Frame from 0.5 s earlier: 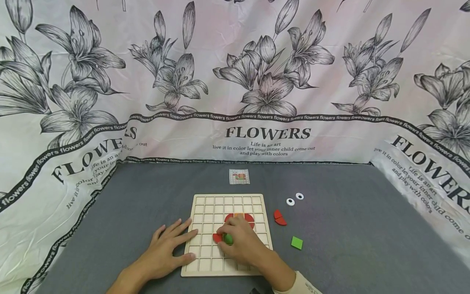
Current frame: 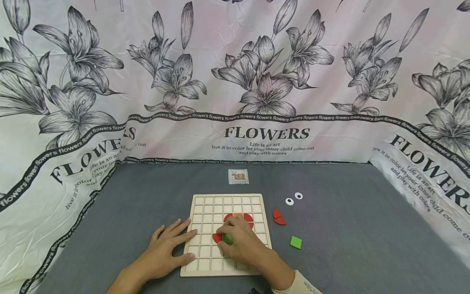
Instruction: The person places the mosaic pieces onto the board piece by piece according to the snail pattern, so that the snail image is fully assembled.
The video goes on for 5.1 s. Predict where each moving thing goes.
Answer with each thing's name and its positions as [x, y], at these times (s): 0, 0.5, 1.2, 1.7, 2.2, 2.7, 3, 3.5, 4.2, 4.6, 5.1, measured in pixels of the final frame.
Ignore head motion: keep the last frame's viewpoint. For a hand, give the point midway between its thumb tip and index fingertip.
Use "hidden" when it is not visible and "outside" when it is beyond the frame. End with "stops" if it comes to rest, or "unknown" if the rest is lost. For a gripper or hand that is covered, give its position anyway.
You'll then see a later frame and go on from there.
green square piece: [296, 242] [296, 242] [296, 242] [296, 242] [296, 242] [297, 243] [297, 241] [294, 233] [258, 216] [231, 210] [220, 218]
right hand: [222, 237] [224, 233] [236, 226] [279, 214] [300, 224] [299, 239] [298, 243] [295, 233] [261, 215] [235, 210] [223, 218]

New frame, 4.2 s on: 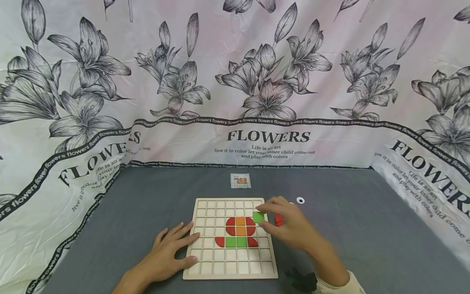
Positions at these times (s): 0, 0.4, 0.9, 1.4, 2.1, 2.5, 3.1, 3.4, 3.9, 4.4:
green square piece: [258, 217] [232, 211] [221, 219] [220, 229] stops
right hand: [261, 216] [236, 211] [224, 219] [223, 227] [222, 229] [226, 218] [264, 198] [279, 201] [279, 216] [279, 219]

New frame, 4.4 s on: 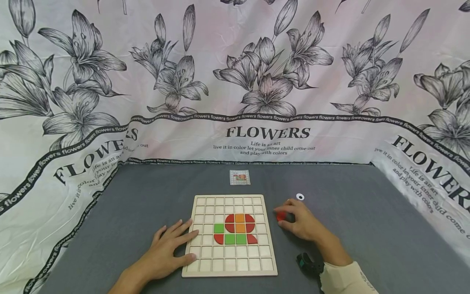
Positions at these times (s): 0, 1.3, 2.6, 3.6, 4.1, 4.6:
red quarter-circle piece: [281, 215] [288, 206] [228, 201] [220, 215] stops
right hand: [279, 216] [287, 207] [227, 201] [219, 216] [219, 216] [224, 206]

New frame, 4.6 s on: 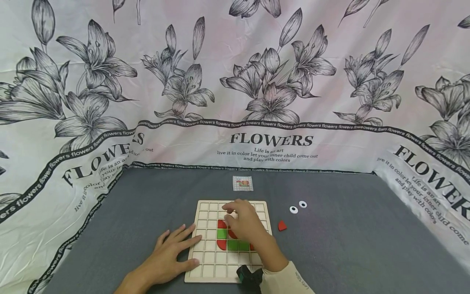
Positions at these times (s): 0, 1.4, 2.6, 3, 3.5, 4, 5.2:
red quarter-circle piece: [282, 226] [282, 226] [269, 211] [240, 205] [215, 211] [212, 221] [212, 224]
right hand: [228, 211] [286, 215] [272, 212] [244, 206] [219, 211] [216, 219] [217, 222]

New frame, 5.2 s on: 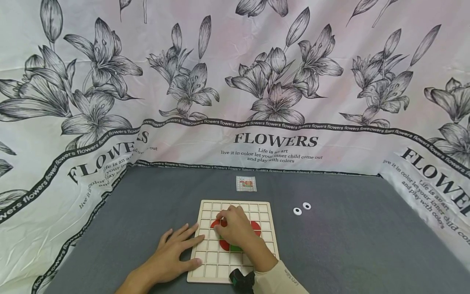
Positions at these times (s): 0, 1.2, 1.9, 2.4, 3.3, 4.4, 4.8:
round white eye piece: [297, 211] [297, 211] [297, 211] [297, 213] [292, 198] [243, 197] [230, 203]
right hand: [220, 222] [288, 191] [299, 206] [299, 211] [293, 197] [244, 196] [231, 203]

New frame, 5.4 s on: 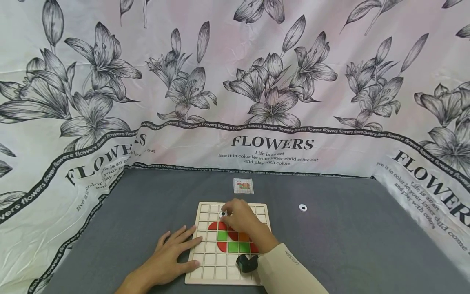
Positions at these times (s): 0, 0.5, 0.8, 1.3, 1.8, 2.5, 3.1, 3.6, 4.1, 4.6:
round white eye piece: [303, 207] [303, 207] [303, 207] [303, 207] [303, 207] [302, 207] [303, 209] [303, 209] [297, 197] [285, 188]
right hand: [224, 214] [229, 208] [243, 196] [288, 181] [306, 187] [303, 205] [305, 207] [304, 207] [299, 196] [286, 187]

